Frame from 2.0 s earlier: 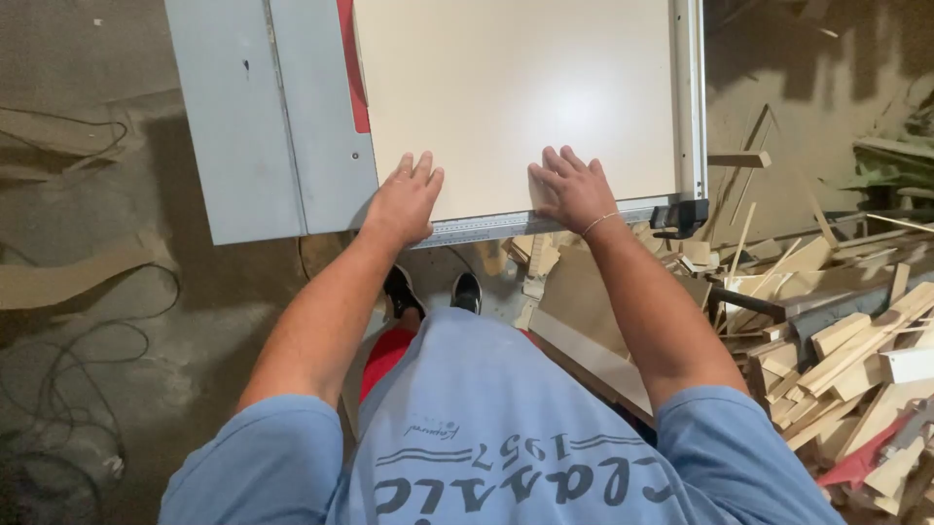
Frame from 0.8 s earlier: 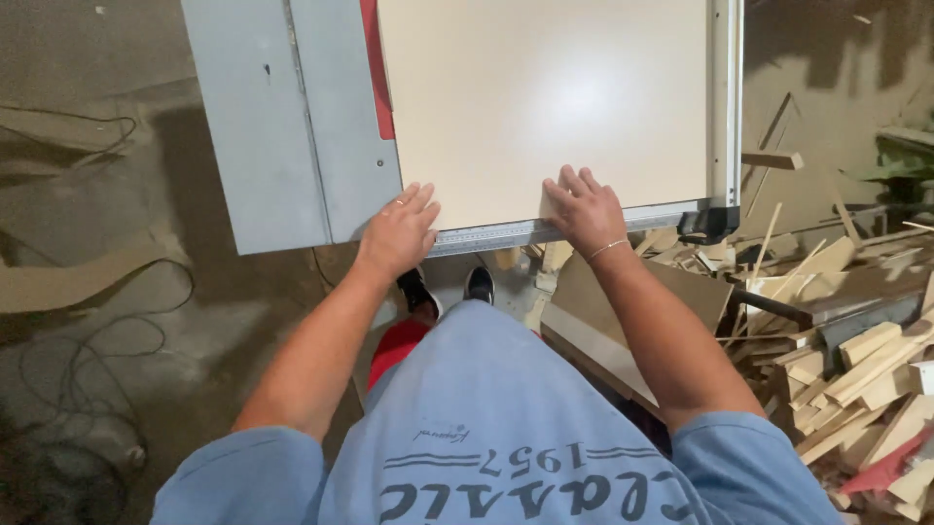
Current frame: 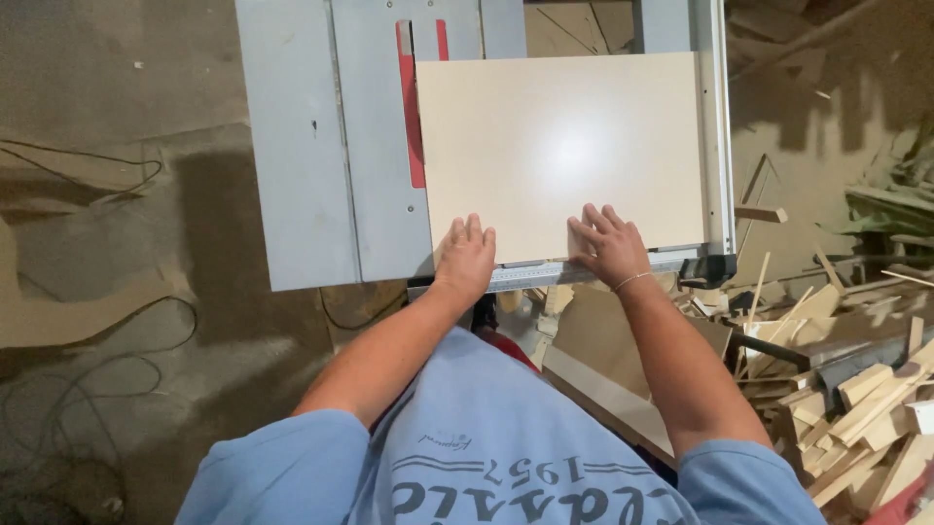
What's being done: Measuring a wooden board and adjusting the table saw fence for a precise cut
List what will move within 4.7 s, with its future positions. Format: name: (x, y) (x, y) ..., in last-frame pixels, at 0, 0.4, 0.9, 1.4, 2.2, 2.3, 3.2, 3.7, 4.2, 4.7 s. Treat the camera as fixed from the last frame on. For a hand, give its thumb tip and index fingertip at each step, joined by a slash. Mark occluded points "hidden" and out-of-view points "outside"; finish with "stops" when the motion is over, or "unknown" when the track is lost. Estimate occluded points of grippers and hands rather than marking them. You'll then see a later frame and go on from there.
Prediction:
cream laminated board: (562, 156) (568, 148) (568, 135) (569, 113) (565, 85) (564, 79) (560, 52) (564, 24) (562, 1) outside
left hand: (492, 267)/(488, 229) (502, 256)/(491, 217) (500, 241)/(490, 200) (493, 212)/(488, 185) (487, 178)/(484, 155) (486, 174)/(483, 152) (485, 146)/(481, 125) (486, 118)/(479, 101) (488, 95)/(486, 75) (530, 105)/(527, 93)
right hand: (574, 259)/(568, 222) (575, 252)/(569, 213) (574, 236)/(569, 195) (572, 219)/(566, 180) (567, 190)/(564, 153) (567, 188)/(564, 149) (566, 160)/(564, 122) (564, 138)/(562, 99) (563, 107)/(561, 68) (563, 83)/(562, 45)

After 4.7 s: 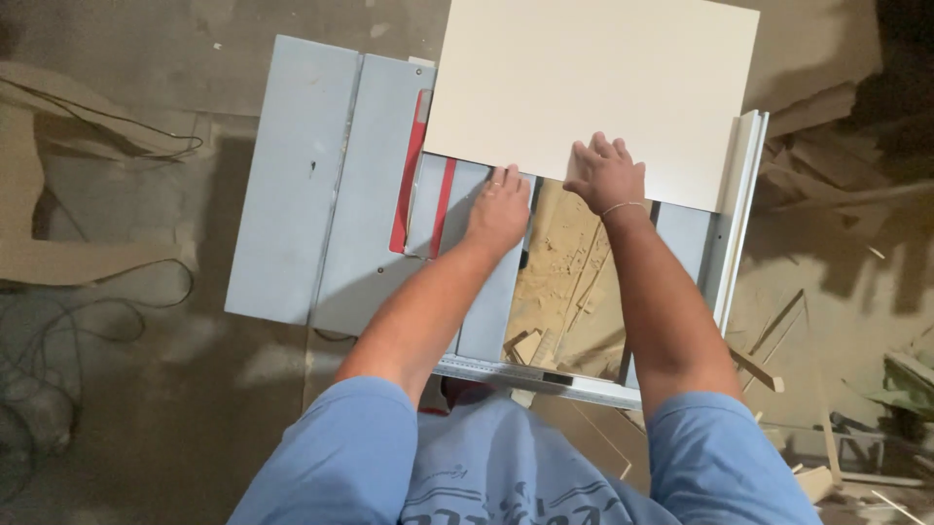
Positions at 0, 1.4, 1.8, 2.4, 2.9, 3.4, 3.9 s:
cream laminated board: (591, 85) outside outside hidden hidden outside outside
left hand: (522, 198)/(524, 184) (123, 485)/(117, 431) outside unknown
right hand: (565, 184)/(574, 146) (155, 166)/(85, 108) outside outside outside outside outside

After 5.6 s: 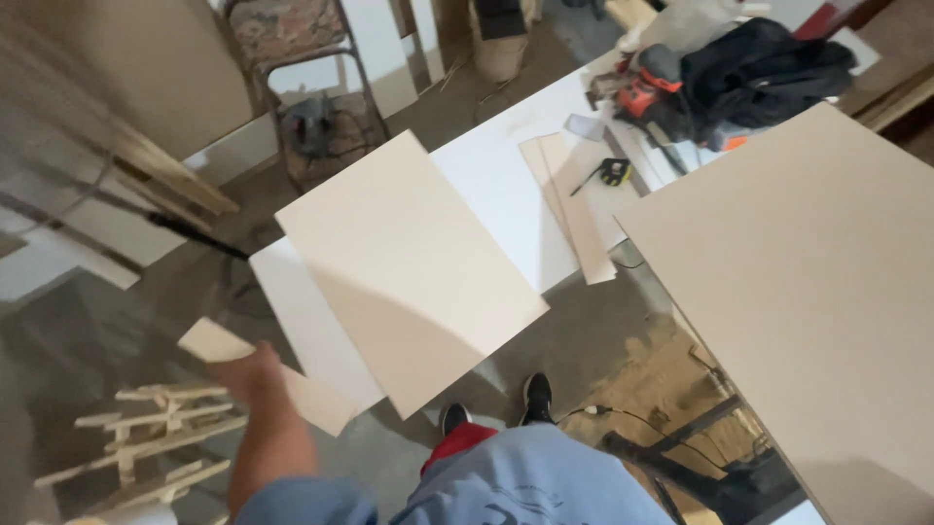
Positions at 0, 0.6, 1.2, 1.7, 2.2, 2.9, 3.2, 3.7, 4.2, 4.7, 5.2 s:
cream laminated board: (409, 270) (409, 270) (394, 288) (379, 287) stops
cream laminated board: hidden hidden (738, 257) (566, 214) (562, 213) (586, 219) (582, 220) (656, 316) outside outside outside
beige wooden board: hidden hidden hidden (561, 218) (551, 217) (522, 165) stops
narrow wooden offcut strip: (270, 376) (534, 226) (553, 160) hidden hidden hidden hidden hidden hidden hidden hidden
left hand: (263, 347)/(208, 368) (538, 200)/(498, 192) (500, 273)/(474, 246) (512, 327)/(502, 317) (547, 334)/(528, 323) (539, 316)/(532, 318) (519, 307)/(528, 312) (508, 322)/(507, 346) (611, 383)/(611, 386) outside outside

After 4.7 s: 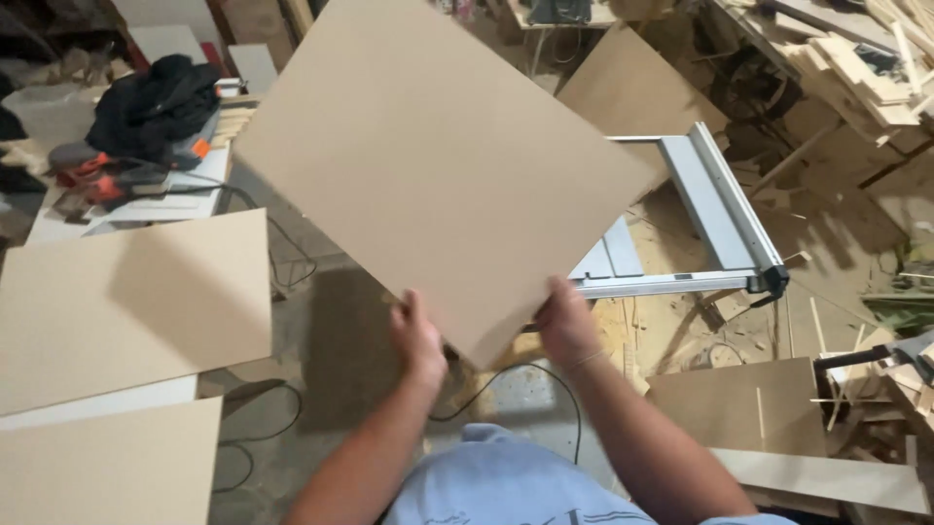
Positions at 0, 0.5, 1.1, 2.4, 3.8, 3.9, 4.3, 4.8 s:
cream laminated board: (445, 168) (554, 292) (622, 331) (682, 277) (680, 269) (680, 266) (679, 261) (678, 257)
left hand: (412, 290)/(414, 299) (427, 331)/(390, 320) (498, 325)/(499, 336) (584, 347)/(574, 353) (610, 323)/(584, 306) (610, 320)/(584, 304) (613, 313)/(584, 298) (639, 341)/(640, 302)
right hand: (549, 276)/(542, 288) (681, 338)/(668, 346) (775, 386)/(758, 383) (800, 322)/(770, 317) (741, 331)/(717, 296) (743, 326)/(717, 294) (745, 320)/(714, 290) (744, 317)/(715, 286)

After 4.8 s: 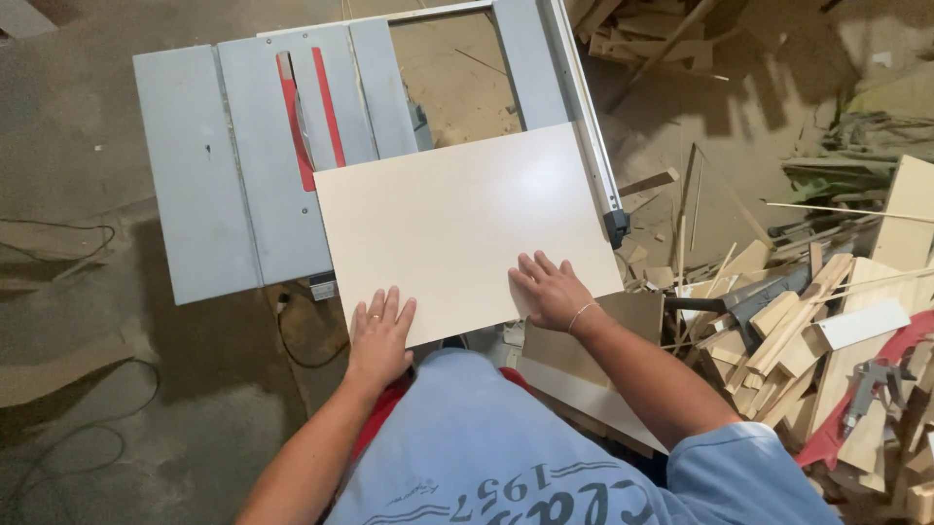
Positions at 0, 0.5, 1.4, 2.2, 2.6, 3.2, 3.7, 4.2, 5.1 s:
cream laminated board: (464, 233) (466, 229) (467, 212) (456, 190) (453, 178) (448, 161) (444, 153) (443, 149) (430, 125)
left hand: (409, 357)/(413, 303) (405, 347)/(416, 295) (401, 326)/(414, 273) (398, 299)/(409, 247) (402, 287)/(406, 234) (398, 271)/(402, 219) (401, 260)/(401, 210) (399, 254)/(398, 203) (393, 231)/(390, 179)
right hand: (536, 314)/(509, 271) (537, 312)/(512, 268) (531, 294)/(510, 250) (525, 269)/(504, 225) (520, 257)/(500, 211) (513, 242)/(495, 198) (509, 235)/(493, 191) (474, 240)/(463, 204) (462, 217)/(454, 180)

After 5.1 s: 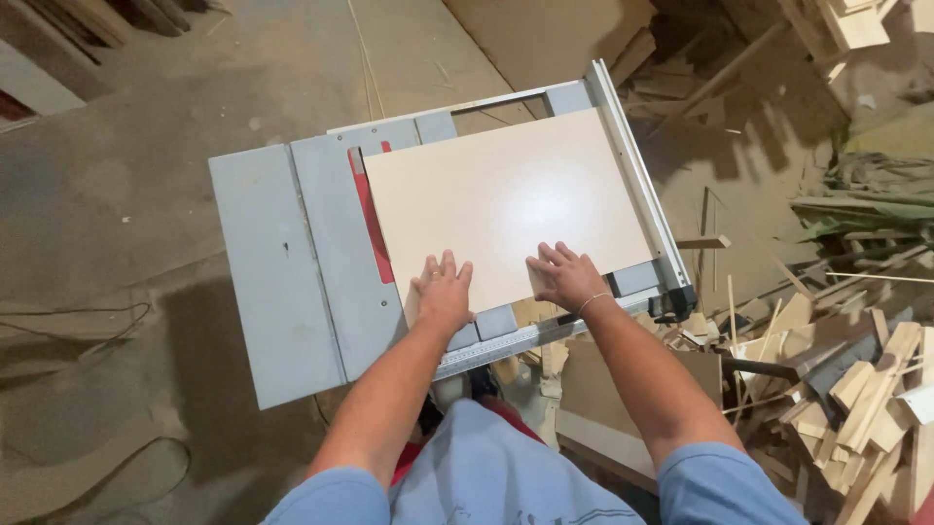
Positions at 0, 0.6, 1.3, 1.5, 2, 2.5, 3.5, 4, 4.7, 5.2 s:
cream laminated board: (504, 211) (502, 190) (490, 169) (489, 166) (486, 156) (487, 146) (483, 136) (485, 129) (485, 102) (482, 71)
left hand: (473, 318)/(467, 265) (463, 297)/(458, 245) (453, 269)/(449, 223) (452, 263)/(447, 218) (449, 251)/(445, 210) (444, 238)/(449, 205) (440, 226)/(450, 199) (458, 232)/(453, 202) (483, 315)/(471, 276) (486, 345)/(477, 302)
right hand: (535, 297)/(524, 260) (527, 278)/(516, 242) (515, 257)/(506, 222) (515, 254)/(505, 218) (512, 244)/(502, 209) (510, 233)/(500, 198) (506, 222)/(498, 189) (506, 215)/(497, 179) (500, 185)/(493, 152) (495, 151)/(490, 123)

